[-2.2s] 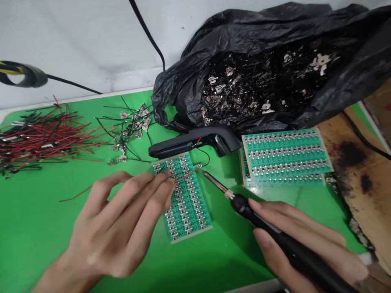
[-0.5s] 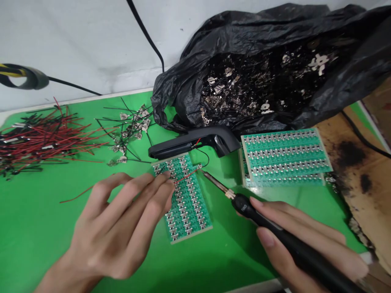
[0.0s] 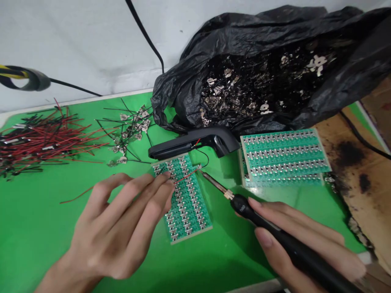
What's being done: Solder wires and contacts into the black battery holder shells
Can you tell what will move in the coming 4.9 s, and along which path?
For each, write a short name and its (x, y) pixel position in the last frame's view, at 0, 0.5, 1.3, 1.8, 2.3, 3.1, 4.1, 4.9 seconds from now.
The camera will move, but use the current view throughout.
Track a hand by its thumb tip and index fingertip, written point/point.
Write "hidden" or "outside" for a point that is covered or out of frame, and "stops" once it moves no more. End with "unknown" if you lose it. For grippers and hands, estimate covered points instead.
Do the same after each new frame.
black soldering iron: (278, 236) (280, 236) (282, 237) (281, 235) (279, 236) (269, 246) (256, 248) (271, 249)

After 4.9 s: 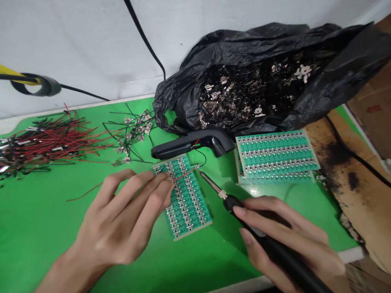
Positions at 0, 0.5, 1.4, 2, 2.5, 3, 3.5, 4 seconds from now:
black soldering iron: (264, 239) (264, 239) (264, 238) (264, 239) (264, 239) (264, 238) (278, 235) (299, 232)
thin red wire: (180, 178) (180, 178) (179, 177) (180, 177) (179, 177) (180, 177) (180, 175) (178, 170)
left hand: (165, 194)/(168, 183) (163, 195)/(168, 183) (160, 200)/(169, 185) (162, 196)/(169, 184) (162, 197)/(169, 184) (166, 194)/(171, 185) (159, 190)/(173, 180) (171, 179)/(178, 176)
right hand: (248, 222)/(233, 213) (246, 222)/(231, 211) (248, 221)/(233, 211) (246, 221)/(232, 208) (248, 222)/(232, 211) (248, 219)/(232, 209) (256, 222)/(245, 208) (249, 208)/(249, 190)

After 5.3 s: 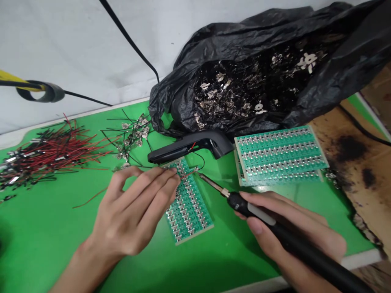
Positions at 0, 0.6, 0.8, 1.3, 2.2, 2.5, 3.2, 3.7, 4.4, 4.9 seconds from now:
black soldering iron: (279, 233) (281, 232) (280, 233) (280, 232) (279, 232) (280, 231) (287, 233) (283, 232) (278, 236) (278, 237)
left hand: (170, 189)/(177, 181) (169, 189)/(176, 181) (171, 189)/(177, 180) (169, 191)/(176, 181) (164, 195)/(177, 182) (166, 194)/(175, 181) (166, 196)/(176, 182) (167, 195)/(177, 182) (166, 195)/(177, 182) (170, 192)/(177, 183)

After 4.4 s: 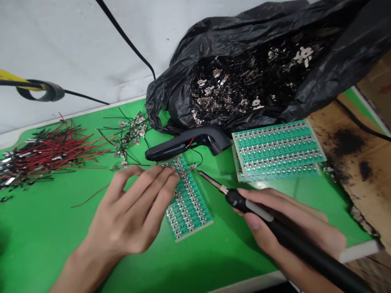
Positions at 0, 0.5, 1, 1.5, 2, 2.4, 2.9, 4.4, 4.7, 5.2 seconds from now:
black soldering iron: (277, 230) (277, 230) (278, 228) (284, 224) stops
left hand: (164, 192)/(176, 179) (169, 190)/(175, 180) (171, 185)/(176, 181) (169, 186)/(175, 178) (167, 186)/(176, 177) (167, 187)/(174, 176) (166, 187)/(174, 176) (163, 191)/(174, 178) stops

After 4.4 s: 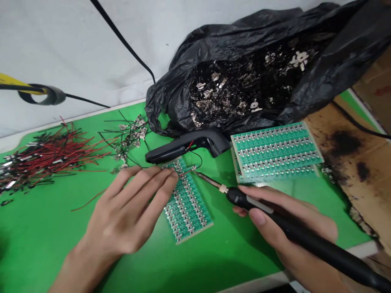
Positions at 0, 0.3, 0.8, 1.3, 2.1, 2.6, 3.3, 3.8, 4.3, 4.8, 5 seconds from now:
black soldering iron: (285, 225) (285, 226) (284, 225) (285, 225) (285, 225) (285, 226) (285, 225) (285, 225) (285, 226) (293, 228) (291, 227)

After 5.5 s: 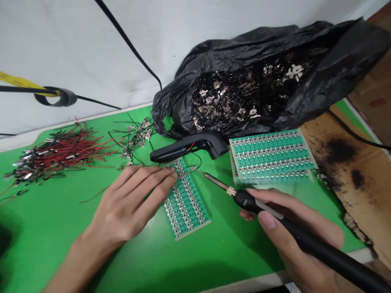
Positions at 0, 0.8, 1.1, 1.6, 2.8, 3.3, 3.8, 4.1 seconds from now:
black soldering iron: (290, 230) (276, 231) (275, 228) (286, 236) (301, 237) (303, 238) (295, 230) (304, 240)
thin red wire: (178, 173) (176, 183) (168, 186) stops
left hand: (163, 189)/(175, 179) (164, 187)/(168, 181) (154, 179)/(158, 176) (180, 156)/(187, 165) (194, 166)/(195, 169) (189, 161)/(193, 170) (189, 165)/(198, 172) (188, 169)/(196, 176)
right hand: (253, 211)/(249, 197) (241, 209)/(235, 192) (240, 209)/(234, 192) (246, 211)/(240, 198) (267, 219)/(253, 203) (266, 218)/(253, 204) (261, 212)/(251, 197) (274, 220)/(259, 204)

